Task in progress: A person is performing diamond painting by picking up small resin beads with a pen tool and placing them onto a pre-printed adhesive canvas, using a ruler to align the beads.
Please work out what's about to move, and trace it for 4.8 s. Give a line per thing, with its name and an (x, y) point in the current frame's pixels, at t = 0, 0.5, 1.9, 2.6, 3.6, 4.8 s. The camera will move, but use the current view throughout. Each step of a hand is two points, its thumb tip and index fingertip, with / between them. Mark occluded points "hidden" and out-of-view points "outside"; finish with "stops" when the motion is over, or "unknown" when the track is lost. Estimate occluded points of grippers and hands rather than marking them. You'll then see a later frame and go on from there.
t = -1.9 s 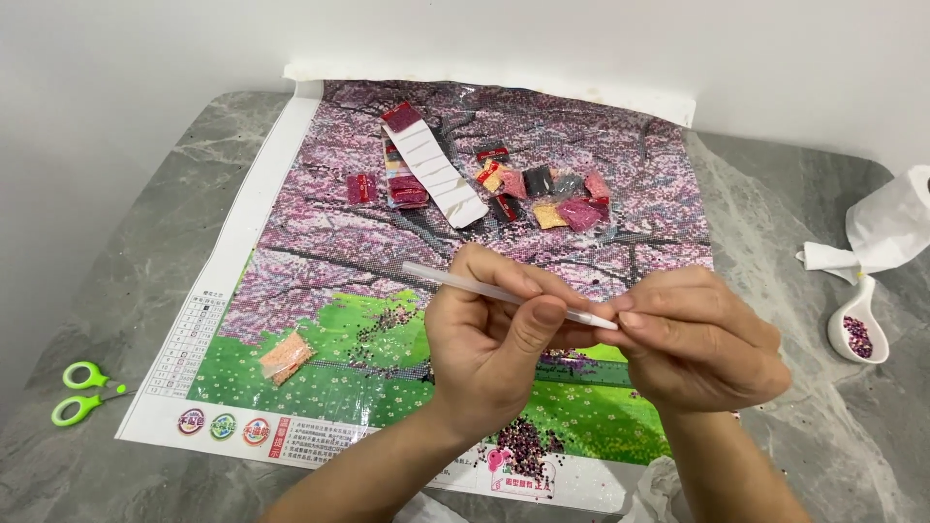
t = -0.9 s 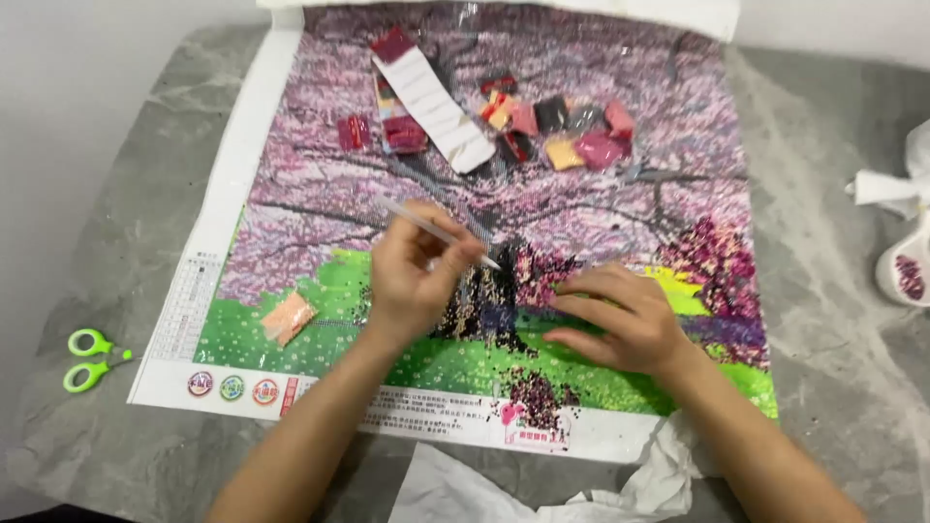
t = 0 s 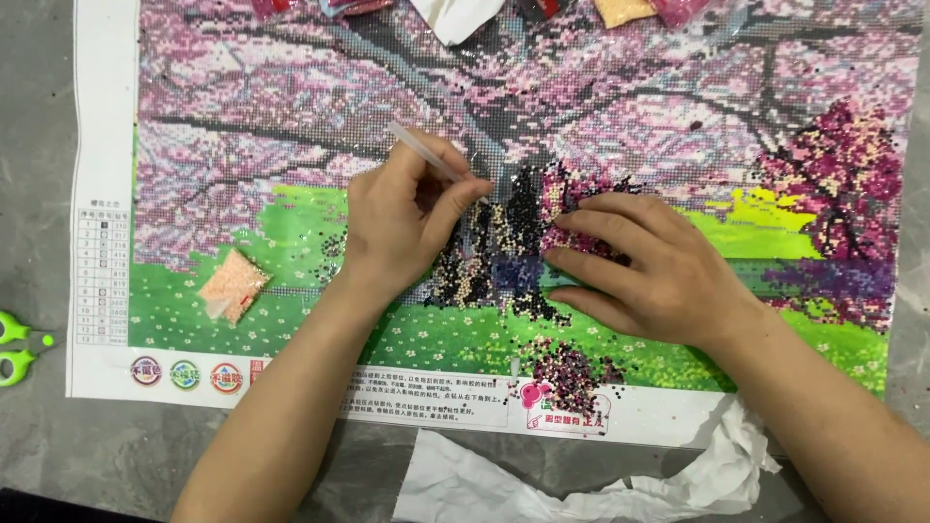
translucent white diamond painting pen: (440, 164) (435, 161) (404, 141) (402, 141) (407, 143) (412, 145)
left hand: (488, 184)/(464, 172) (484, 178)/(462, 167) (448, 148)/(435, 149) (449, 151)/(432, 149) (452, 153)/(434, 150) (456, 160)/(438, 151)
right hand: (546, 297)/(549, 256) (545, 298)/(549, 257) (488, 302)/(475, 197) (487, 295)/(480, 199) (488, 296)/(483, 202) (488, 293)/(488, 212)

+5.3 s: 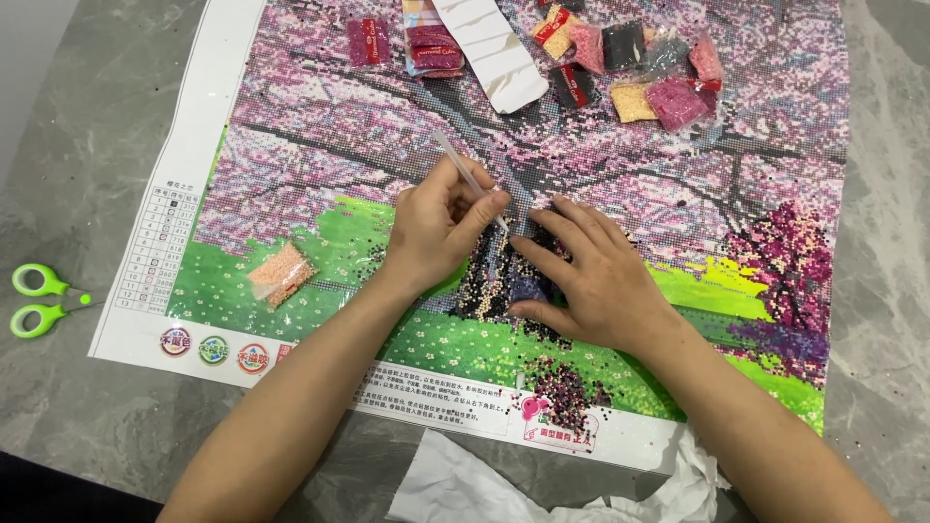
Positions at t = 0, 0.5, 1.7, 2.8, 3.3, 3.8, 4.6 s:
right hand: (510, 310)/(513, 239) (511, 314)/(513, 240) (510, 309)/(515, 253) (540, 275)/(544, 284) (524, 280)/(522, 251) (515, 296)/(516, 255) (515, 295)/(516, 248)

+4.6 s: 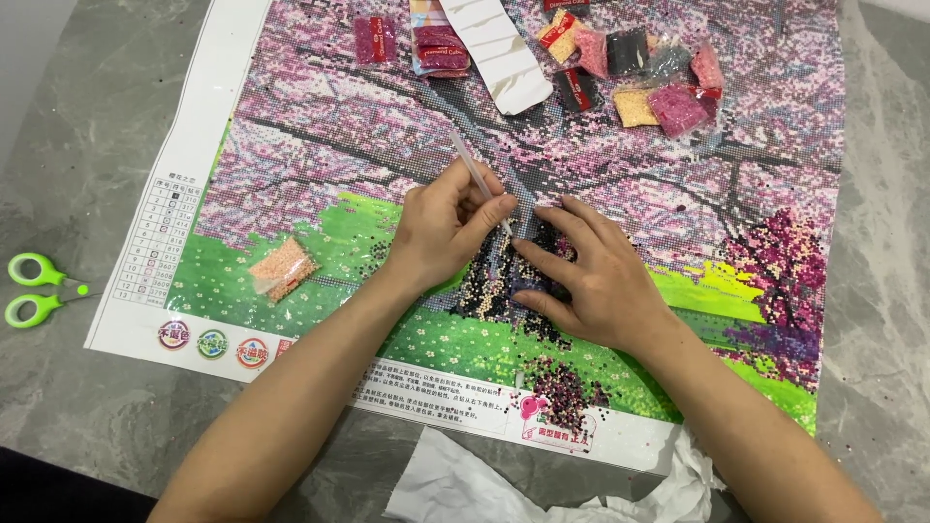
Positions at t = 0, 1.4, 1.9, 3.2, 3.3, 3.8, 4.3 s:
translucent white diamond painting pen: (480, 182) (482, 186) (515, 287) (512, 283) (511, 282) (502, 270) (492, 258)
left hand: (512, 198)/(498, 192) (514, 202)/(500, 197) (566, 274)/(564, 276) (554, 269)/(556, 276) (554, 269)/(553, 275) (549, 262)/(541, 263) (540, 262)/(525, 250)
right hand: (515, 295)/(517, 248) (560, 245)/(568, 241) (579, 244)/(573, 241) (574, 250)/(569, 243) (574, 252)/(568, 243) (575, 252)/(569, 239) (580, 248)/(568, 228)

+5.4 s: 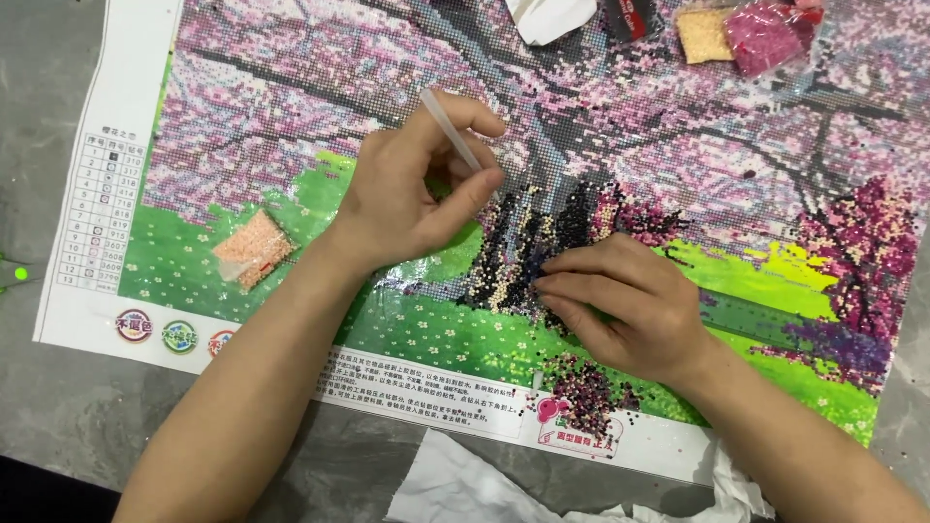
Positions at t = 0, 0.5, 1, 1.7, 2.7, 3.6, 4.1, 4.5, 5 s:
translucent white diamond painting pen: (461, 145) (463, 165) (465, 174) (464, 171) (469, 176) (451, 146) stops
left hand: (497, 168)/(494, 135) (496, 193)/(503, 156) (493, 202)/(509, 163) (490, 202)/(509, 160) (490, 207)/(512, 165) (492, 176)/(494, 133) (493, 176)/(500, 132) (493, 173)/(502, 135) (481, 179)/(491, 124)
right hand: (541, 298)/(541, 287) (540, 294)/(539, 285) (541, 292)/(539, 285) (539, 292)/(537, 285) (539, 295)/(537, 285) (506, 304)/(504, 220) (505, 298)/(501, 214) (533, 279)/(540, 190) (624, 301)/(631, 258)

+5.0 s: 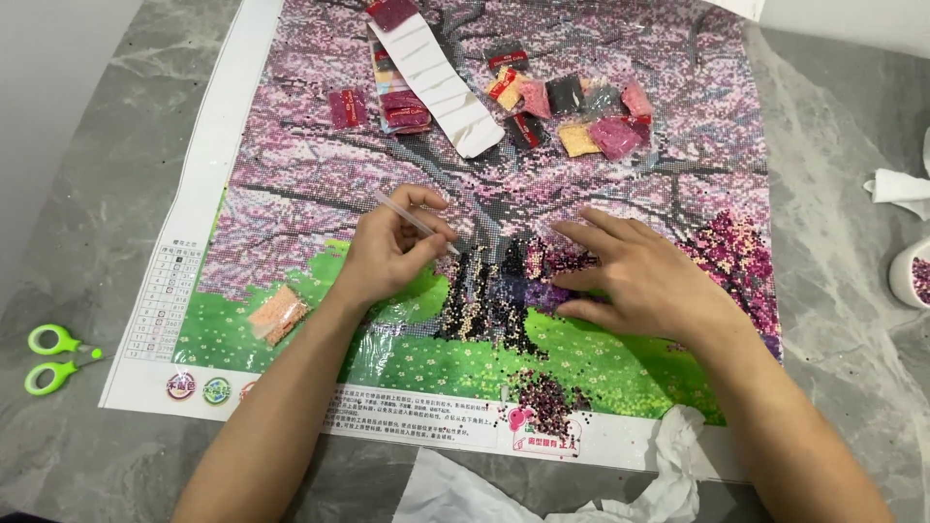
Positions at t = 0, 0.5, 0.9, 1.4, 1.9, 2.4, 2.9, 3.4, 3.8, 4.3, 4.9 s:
translucent white diamond painting pen: (417, 224) (414, 221) (432, 242) (459, 225) (459, 224) (447, 221) (432, 218) (438, 212) hidden hidden hidden
left hand: (439, 244)/(441, 209) (438, 239)/(440, 205) (435, 220)/(445, 216) (461, 240)/(456, 217) (463, 244)/(457, 218) (442, 276)/(435, 232) (453, 269)/(426, 231) (445, 272)/(429, 235) (444, 270)/(435, 215) (473, 224)/(481, 204) (435, 251)/(442, 202)
right hand: (552, 316)/(557, 288) (548, 334)/(543, 303) (499, 343)/(482, 284) (479, 344)/(488, 286) (470, 347)/(499, 291) (469, 348)/(500, 291) (464, 364)/(499, 290) (462, 369)/(504, 296) (466, 375)/(507, 297) stops

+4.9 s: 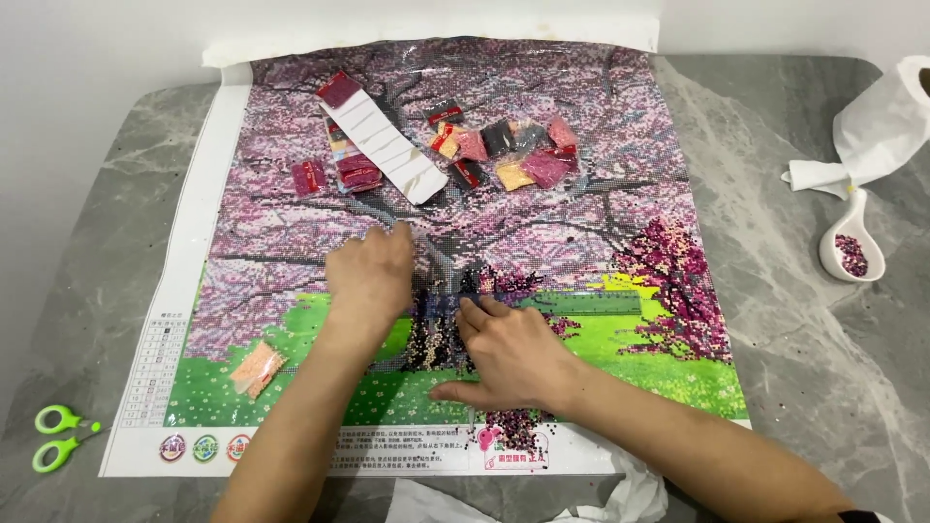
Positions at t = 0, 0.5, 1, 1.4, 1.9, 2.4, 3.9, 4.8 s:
left hand: (397, 288)/(399, 243) (416, 270)/(420, 247) (466, 249)/(472, 244) (469, 256)/(474, 251) (510, 240)/(515, 246) (409, 273)/(411, 261) (435, 301)/(436, 243) (436, 309)/(422, 250)
right hand: (428, 399)/(463, 323) (458, 366)/(518, 338) (499, 357)/(500, 306) (543, 358)/(544, 307) (534, 357)/(545, 301) (537, 360)/(545, 319) (471, 345)/(493, 308) (477, 345)/(490, 314)

